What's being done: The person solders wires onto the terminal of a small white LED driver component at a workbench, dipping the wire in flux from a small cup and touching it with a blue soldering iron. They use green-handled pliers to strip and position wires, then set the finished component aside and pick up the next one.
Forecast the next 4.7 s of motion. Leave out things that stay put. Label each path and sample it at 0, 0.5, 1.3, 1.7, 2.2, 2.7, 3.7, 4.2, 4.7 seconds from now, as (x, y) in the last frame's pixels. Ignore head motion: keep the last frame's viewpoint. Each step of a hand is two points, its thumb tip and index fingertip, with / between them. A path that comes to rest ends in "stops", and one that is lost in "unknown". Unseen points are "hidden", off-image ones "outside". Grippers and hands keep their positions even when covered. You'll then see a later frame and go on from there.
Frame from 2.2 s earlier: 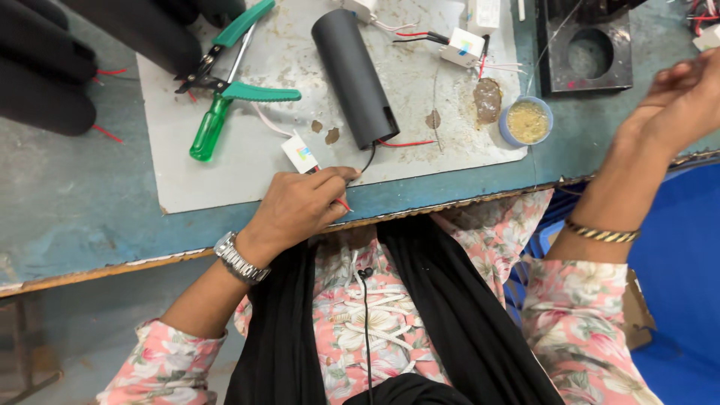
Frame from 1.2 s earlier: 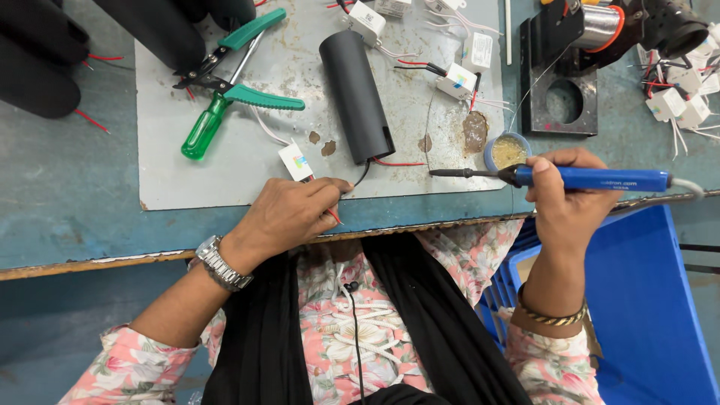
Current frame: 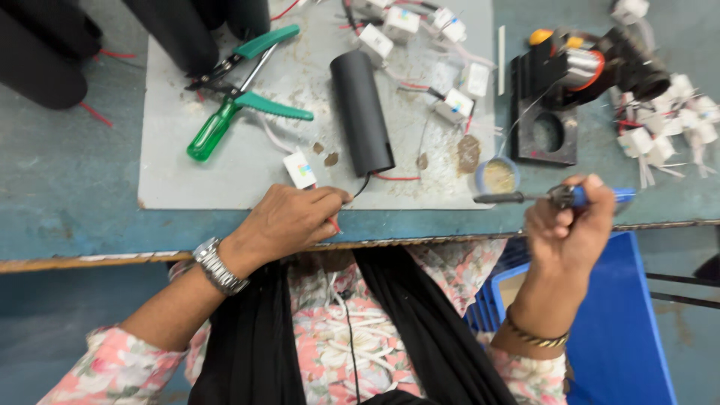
blue soldering iron: (568, 197) (538, 214) (453, 242) (448, 241) (440, 245) (454, 242) (514, 233) (532, 189) (449, 163)
left hand: (333, 223)/(337, 205) (339, 220)/(343, 200) (335, 215)/(342, 200) (338, 217)/(340, 203) (338, 216)/(341, 203) (338, 217)/(345, 200) (334, 218)/(342, 202) (329, 229)/(326, 216) (322, 234)/(329, 224)
right hand: (592, 180)/(573, 190) (569, 208)/(552, 214) (446, 234)/(452, 230) (440, 231)/(446, 227) (427, 233)/(437, 231) (447, 233)/(453, 229) (525, 223)/(527, 222) (525, 213)/(541, 194) (430, 196)/(445, 182)

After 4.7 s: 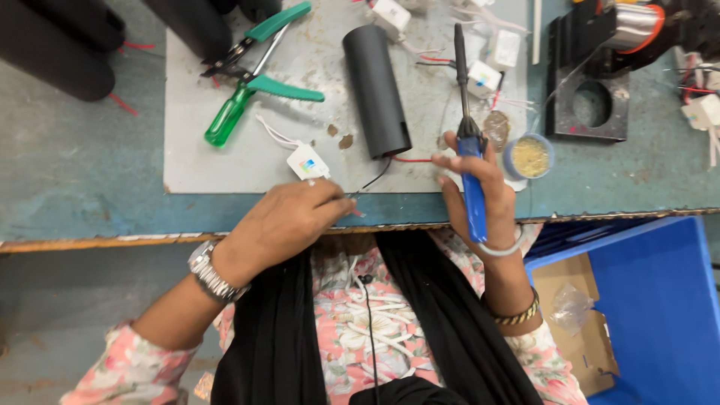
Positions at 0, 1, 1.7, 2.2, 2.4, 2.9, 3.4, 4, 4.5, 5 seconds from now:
blue soldering iron: (469, 141) (501, 151) (468, 143) (428, 159) (409, 162) (384, 171) (406, 143) (420, 136) (416, 134) (420, 130)
black cylindrical lamp housing: (377, 92) (377, 92) (377, 92) (380, 88) (378, 90) (376, 87) (370, 85) (387, 92) stops
small white LED driver: (307, 164) hidden hidden (277, 182) (266, 181) hidden hidden hidden (303, 155) (324, 141)
left hand: (337, 217)/(344, 207) (341, 194)/(337, 191) (337, 180)/(335, 174) (303, 142)/(301, 148) (275, 128)/(275, 134) (319, 192)/(312, 193) (277, 148)/(266, 156) (325, 177)/(327, 179) (348, 194)/(345, 189) (353, 194)/(349, 188)
right hand: (449, 176)/(464, 160) (465, 196)/(489, 169) (440, 183)/(455, 158) (411, 193)/(417, 180) (393, 198)/(401, 186) (380, 200)/(375, 195) (379, 189)/(396, 162) (386, 187)/(410, 157) (384, 184)/(409, 153) (384, 181)/(410, 148)

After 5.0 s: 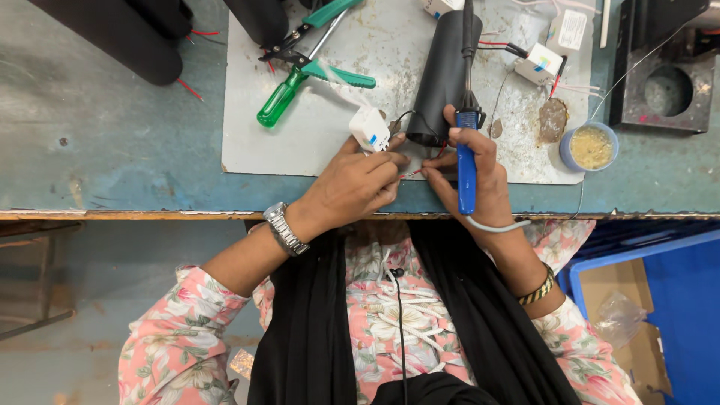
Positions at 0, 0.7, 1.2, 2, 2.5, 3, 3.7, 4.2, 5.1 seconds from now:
blue soldering iron: (468, 118) (463, 114) (519, 136) (670, 192) (668, 183) (656, 162) (520, 153) (488, 158) (492, 155)
small white LED driver: (369, 128) (382, 134) (386, 134) (381, 136) stops
small blue flux cup: (588, 147) (588, 147) (588, 147) (588, 147) (588, 147) (588, 147) (469, 180) (449, 183) (451, 183)
left hand: (395, 182)/(392, 176) (399, 188)/(400, 186) (398, 182)/(408, 179) (396, 185)/(398, 184) (397, 185)/(399, 184) (399, 186)/(403, 183) (416, 193)/(412, 180) stops
right hand: (427, 171)/(457, 137) (431, 174)/(455, 135) (469, 183)/(509, 149) (575, 190)/(667, 183) (569, 189)/(655, 179) (545, 183)/(636, 166) (453, 202)/(506, 176) (442, 208)/(471, 185) (443, 205)/(474, 183)

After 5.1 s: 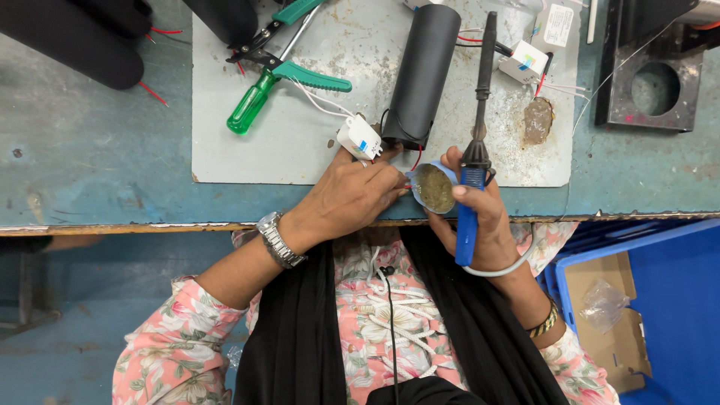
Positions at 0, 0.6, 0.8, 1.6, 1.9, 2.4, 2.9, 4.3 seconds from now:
blue soldering iron: (476, 158) (548, 152) (609, 151) (618, 201) (595, 218) (594, 213) (603, 210) (540, 231)
small blue flux cup: (434, 188) (482, 176) (536, 162) (577, 151) stops
left hand: (403, 197)/(397, 182) (398, 193)/(394, 181) (391, 193)/(391, 180) stops
right hand: (427, 208)/(457, 188) (464, 198)/(530, 173) (510, 180)/(588, 164) (619, 214)/(638, 186) (605, 209)/(600, 209) (599, 204)/(596, 201) (625, 200)/(614, 201) (536, 220)/(532, 219)

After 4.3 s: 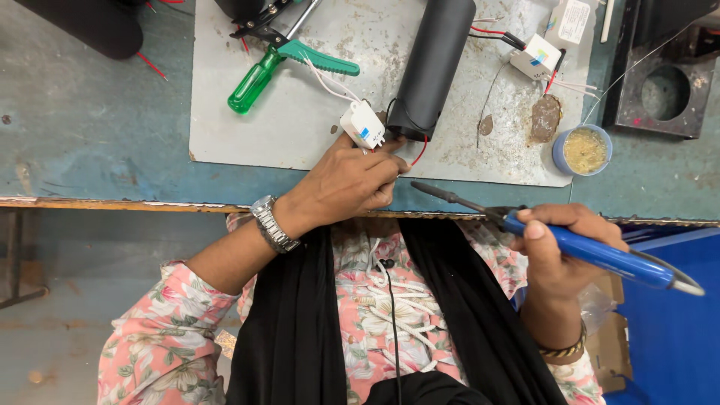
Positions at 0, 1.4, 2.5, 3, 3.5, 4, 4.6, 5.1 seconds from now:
blue soldering iron: (540, 231) (507, 229) (545, 230) (532, 228) (512, 222) (511, 222) (523, 221) (533, 226)
right hand: (536, 219)/(532, 218) (493, 214)/(504, 222) (541, 216)/(537, 218) (529, 218)/(524, 215) (508, 210)/(506, 205) (507, 209)/(505, 204) (521, 211)/(518, 209) (533, 214)/(526, 213)

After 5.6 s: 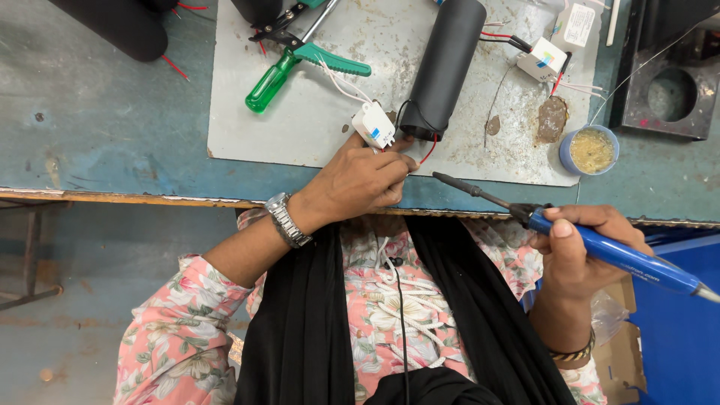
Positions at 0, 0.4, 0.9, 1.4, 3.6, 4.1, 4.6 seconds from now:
blue soldering iron: (562, 230) (563, 230) (564, 230) (583, 232) (638, 152) (646, 195) (646, 212)
small white LED driver: (374, 125) (372, 124) (371, 124) (364, 125) hidden hidden outside
right hand: (565, 215)/(555, 216) (570, 215)/(559, 216) (574, 217)/(563, 218) (600, 228)/(591, 227) (645, 195)/(638, 200) (690, 221)/(660, 204) (689, 224)/(675, 208)

